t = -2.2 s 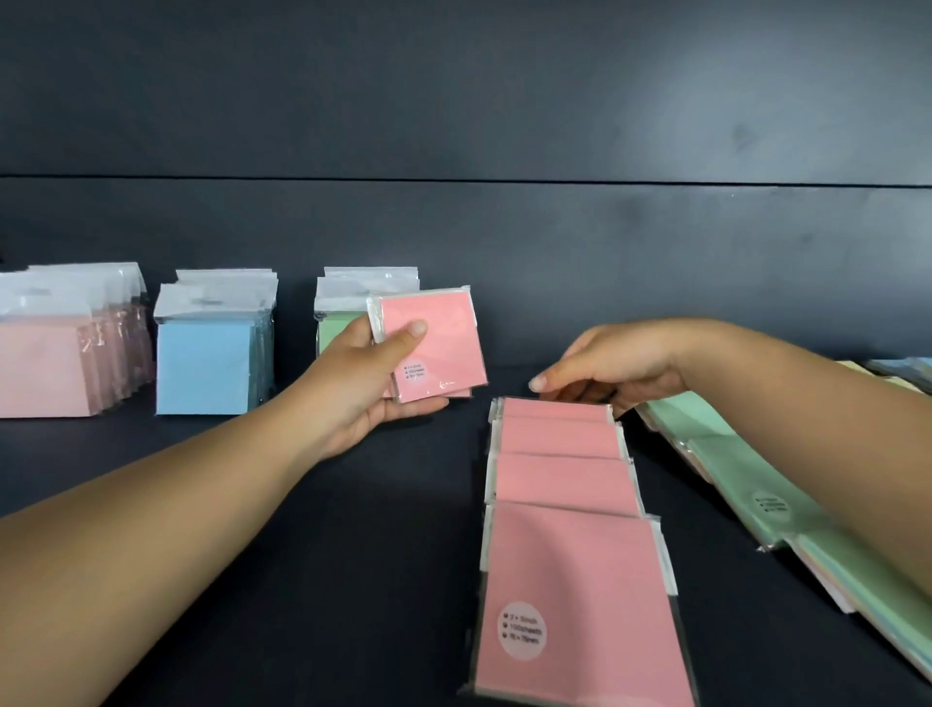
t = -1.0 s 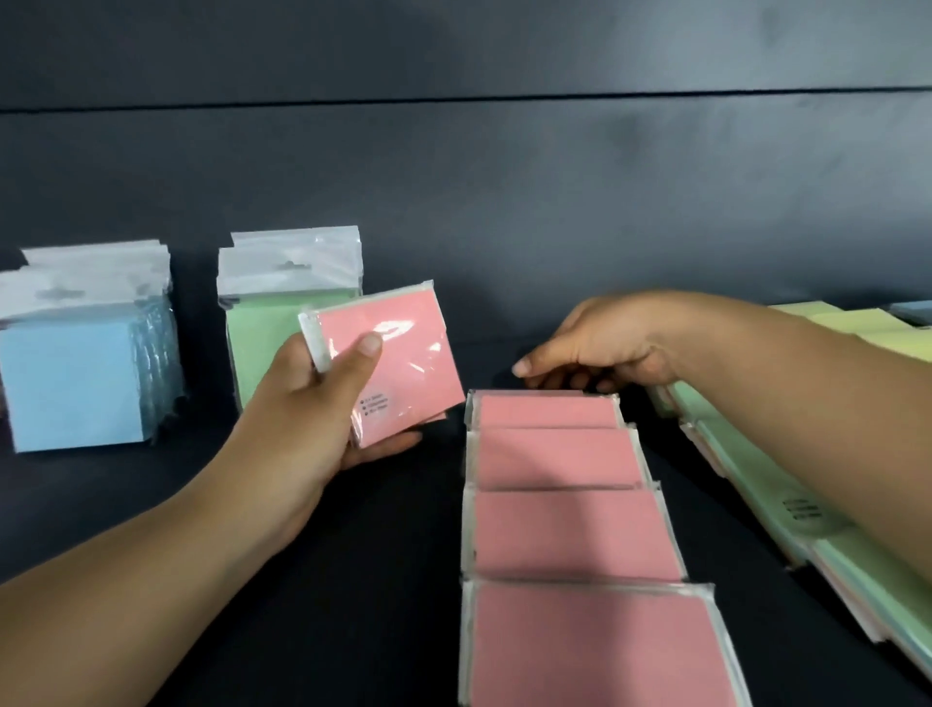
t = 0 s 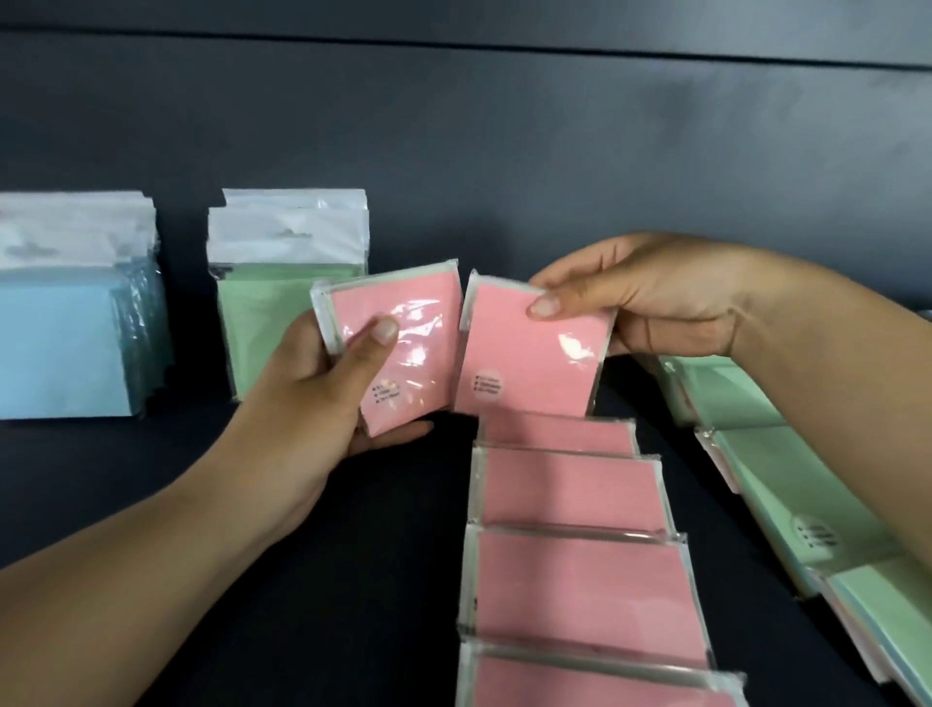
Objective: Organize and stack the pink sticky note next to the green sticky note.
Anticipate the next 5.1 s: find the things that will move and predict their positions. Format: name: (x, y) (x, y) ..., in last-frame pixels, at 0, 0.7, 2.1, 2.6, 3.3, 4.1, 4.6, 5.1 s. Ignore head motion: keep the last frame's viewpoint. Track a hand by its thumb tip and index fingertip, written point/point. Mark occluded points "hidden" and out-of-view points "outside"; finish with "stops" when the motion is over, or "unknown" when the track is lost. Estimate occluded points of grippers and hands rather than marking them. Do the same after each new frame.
pink sticky note packs: (396, 347) (525, 151) (511, 244) (496, 248) stops
pink sticky note pack: (532, 350) (563, 357) (507, 301) (495, 301) stops
pink sticky note pack: (558, 433) (558, 433) (558, 433) (558, 433) (563, 454) (508, 365) (372, 447) (375, 470)
pink sticky note pack: (569, 491) (569, 491) (569, 491) (569, 491) (569, 491) (569, 491) (547, 502) (568, 491)
left hand: (386, 320)/(399, 304) (556, 302)/(539, 177) (478, 278)/(473, 280) (468, 276)/(444, 284) (551, 441)/(544, 437) (496, 280)/(503, 293) (358, 336)/(351, 235) (381, 370)/(402, 343)
right hand: (540, 323)/(510, 312) (545, 186)/(570, 152) (518, 294)/(542, 291) (502, 292)/(536, 308) (555, 363)/(602, 410) (566, 315)/(586, 330) (546, 500)/(571, 485) (554, 476)/(587, 463)

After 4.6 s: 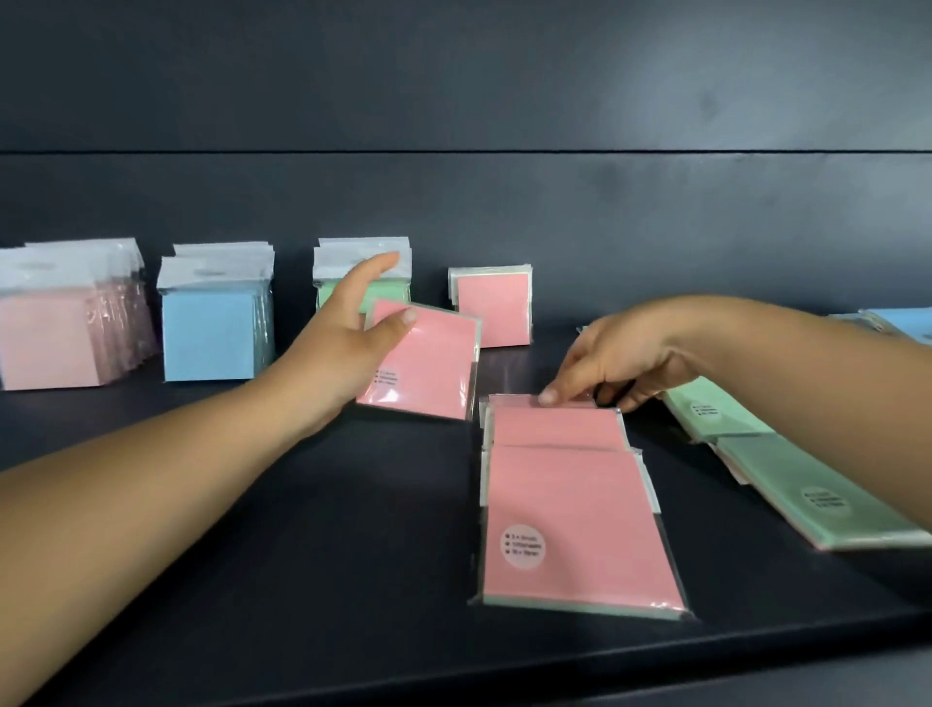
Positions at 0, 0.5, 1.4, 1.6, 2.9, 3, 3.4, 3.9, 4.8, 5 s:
pink sticky note pack: (422, 361) (428, 367) (427, 306) (445, 312) (463, 309) (450, 305) (390, 299) (418, 314) (495, 255) (494, 289)
pink sticky note pack: (532, 401) (542, 387) (449, 366) (456, 370) (471, 369) (462, 363) (417, 356) (433, 362) (502, 262) (498, 292)
pink sticky note pack: (577, 528) (577, 528) (577, 528) (577, 528) (577, 528) (577, 528) (577, 528) (539, 436) (502, 314) (496, 336)
left hand: (414, 298)/(411, 244) (427, 318)/(440, 299) (454, 320)/(425, 240) (446, 332)/(440, 319) (464, 350)/(457, 321) (459, 345)/(444, 314) (419, 339)/(389, 311) (428, 363)/(437, 333) (488, 284)/(490, 263) (479, 314)/(483, 305)
right hand: (532, 407)/(550, 404) (536, 390)/(556, 378) (500, 359)/(520, 361) (542, 442)/(564, 442) (521, 447)/(554, 447) (523, 450)/(560, 439) (520, 411)/(558, 412) (559, 458)/(549, 451) (512, 301)/(522, 275) (505, 333)/(510, 310)

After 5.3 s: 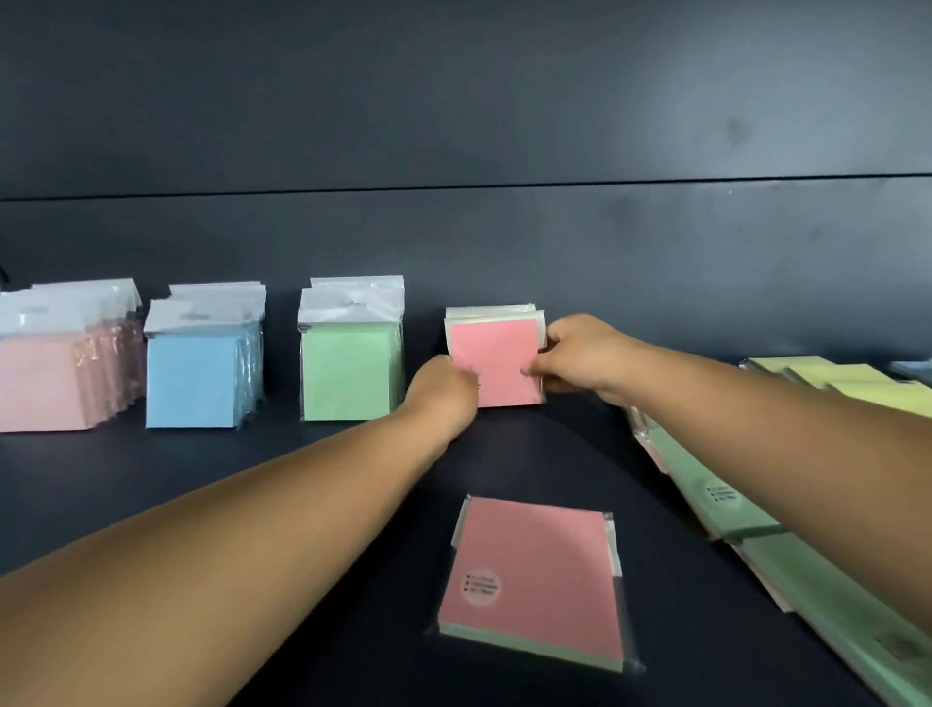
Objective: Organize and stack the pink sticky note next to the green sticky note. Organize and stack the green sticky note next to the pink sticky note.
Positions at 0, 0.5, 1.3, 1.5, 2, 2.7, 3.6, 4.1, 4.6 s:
pink sticky note pack: (536, 580) (536, 580) (536, 580) (538, 583) (501, 400) (498, 376) stops
left hand: (468, 362)/(467, 375) (476, 336)/(454, 355) (543, 483)/(519, 418) (532, 615)/(511, 506) (482, 394)/(461, 327) (466, 357)/(456, 353) (515, 382)/(494, 394) (722, 466)/(628, 471) (697, 434)/(630, 458)
right hand: (522, 369)/(520, 361) (503, 353)/(501, 357) (533, 436)/(559, 448) (527, 487)/(559, 507) (539, 377)/(548, 361) (526, 348)/(552, 341) (586, 302)/(622, 314) (789, 468)/(863, 520) (753, 394)/(774, 418)

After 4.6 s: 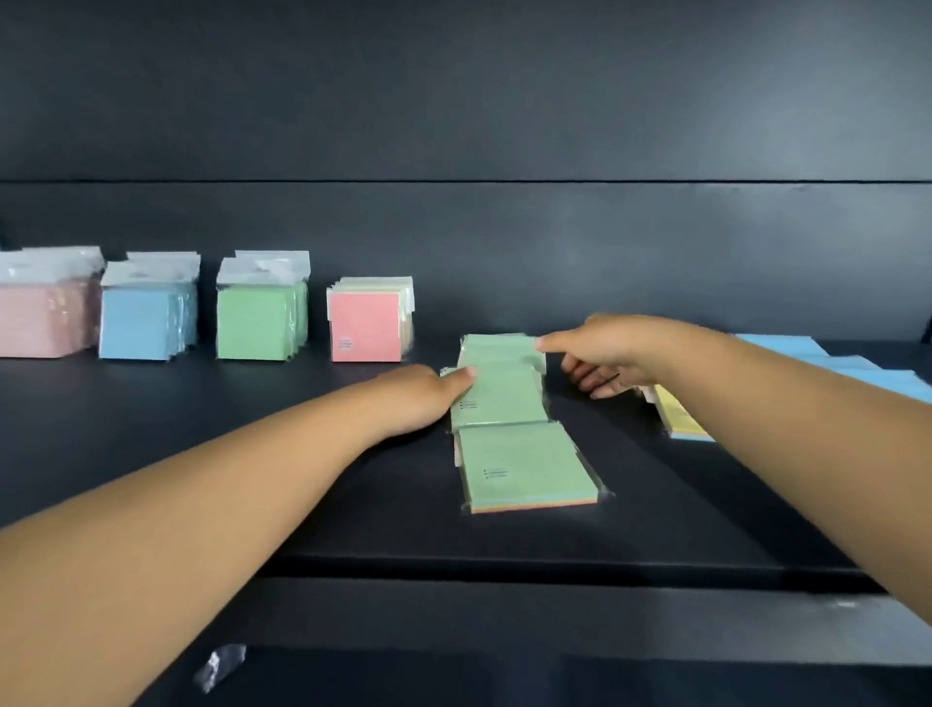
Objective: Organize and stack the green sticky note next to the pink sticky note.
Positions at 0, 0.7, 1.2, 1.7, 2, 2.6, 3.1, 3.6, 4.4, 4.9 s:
green sticky note pack: (495, 340) (504, 337) (487, 303) (457, 301) (455, 309) (472, 291) (456, 277) (450, 275) (465, 253) (474, 253)
green sticky note pack: (501, 348) (501, 348) (501, 348) (501, 348) (499, 351) (516, 345) (541, 321) (505, 278) (471, 292) (464, 317)
left hand: (475, 368)/(452, 393) (507, 316)/(491, 346) (460, 288)/(441, 288) (446, 290)/(446, 286) (442, 293)/(438, 291) (461, 283)/(461, 280) (445, 270)/(445, 263) (484, 271)/(480, 267) (466, 276)/(460, 274) (458, 301)/(449, 297)
right hand: (530, 343)/(556, 366) (490, 318)/(512, 326) (503, 280)/(503, 268) (507, 339)/(515, 345) (504, 360)/(526, 354) (523, 352)/(544, 352) (550, 314)/(551, 304) (506, 250)/(518, 250) (502, 267)/(525, 283) (533, 318)/(545, 346)

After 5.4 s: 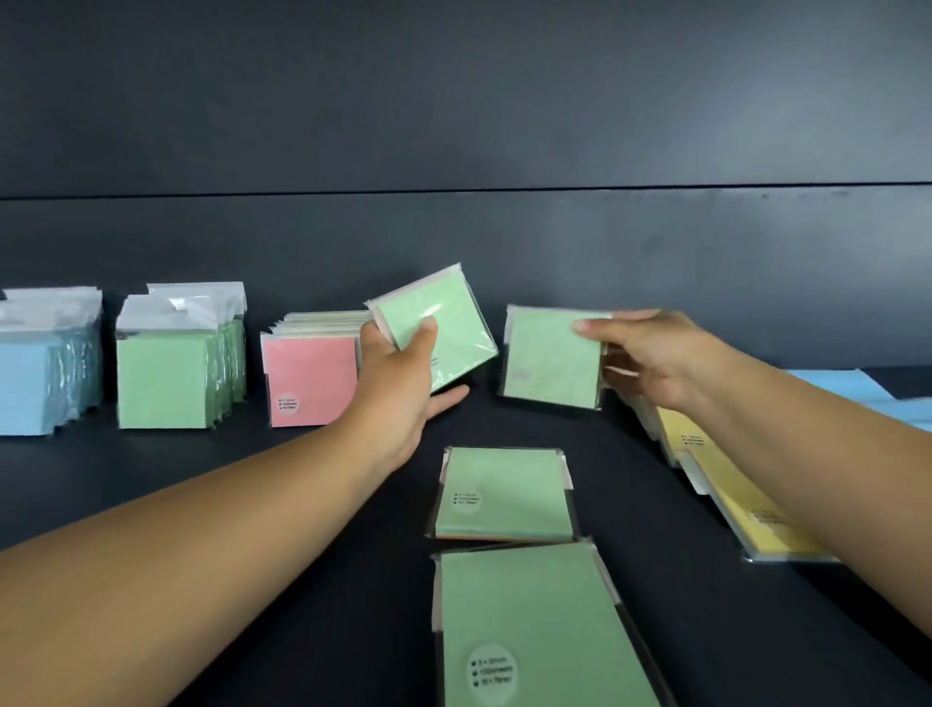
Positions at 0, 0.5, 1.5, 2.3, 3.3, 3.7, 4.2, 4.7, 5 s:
green sticky note pack: (465, 286) (477, 287) (481, 313) (480, 312) hidden hidden hidden hidden hidden
green sticky note pack: (435, 328) (483, 296) (481, 317) (480, 317) hidden hidden hidden hidden hidden
green sticky note pack: (555, 357) (503, 352) (482, 355) (470, 368) stops
green sticky note pack: (504, 493) (504, 493) (504, 493) (504, 493) (380, 510) (336, 527) (332, 505) (455, 420) (490, 358)
green sticky note pack: (542, 630) (542, 630) (542, 630) (542, 630) (536, 571) (556, 568) (459, 471) (458, 490) (489, 422)
left hand: (426, 313)/(412, 307) (496, 338)/(478, 310) (457, 346)/(453, 339) (465, 390)/(457, 424) (363, 511)/(384, 456) (321, 527)/(334, 486) (414, 480)/(423, 445) (384, 511)/(409, 475) (431, 431)/(440, 409)
right hand: (565, 328)/(579, 320) (514, 310)/(532, 286) (503, 359)/(505, 370) (517, 364)/(546, 381) (519, 584)/(599, 587) (529, 604)/(599, 529) (486, 444)/(462, 435) (513, 522)/(481, 493) (530, 440)/(520, 433)

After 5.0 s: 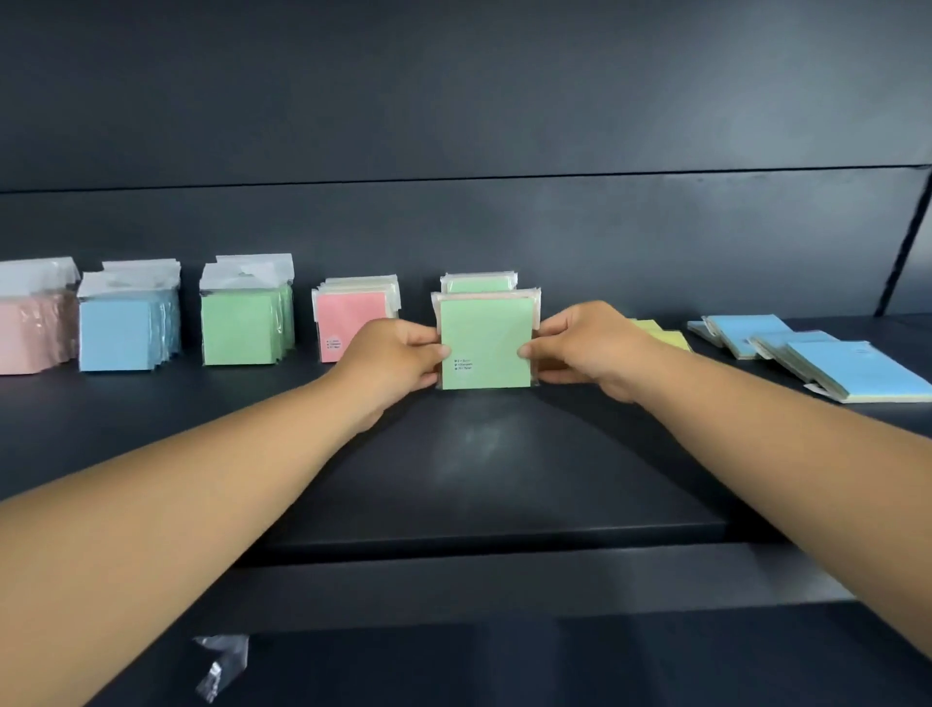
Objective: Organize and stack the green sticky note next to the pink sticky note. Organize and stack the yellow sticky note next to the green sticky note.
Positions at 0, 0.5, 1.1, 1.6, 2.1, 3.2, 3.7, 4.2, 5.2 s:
green sticky note pack: (486, 294) (481, 269) (480, 280) hidden hidden hidden hidden hidden hidden
green sticky note pack: (486, 341) (483, 307) (479, 315) (485, 300) stops
yellow sticky note pack: (614, 325) (614, 325) (614, 325) (614, 325) (614, 325) (592, 283) (570, 313) (568, 299) (624, 280)
yellow sticky note pack: (653, 345) (653, 345) (653, 345) (653, 345) (653, 345) (653, 345) (663, 345) (679, 290) (647, 335)
left hand: (446, 346)/(451, 335) (462, 281)/(455, 296) (461, 291)/(441, 310) (540, 299)/(518, 317) (607, 296)/(574, 326) (589, 248)/(595, 252) (573, 267)/(570, 294) (560, 268)/(564, 276) (647, 284)/(645, 280)
right hand: (515, 351)/(509, 349) (507, 315)/(509, 308) (505, 322)/(510, 329) (614, 285)/(648, 280) (617, 293)/(624, 303) (638, 238)/(632, 253) (647, 335)/(647, 323) (667, 266)/(665, 253) (644, 227)/(628, 250)

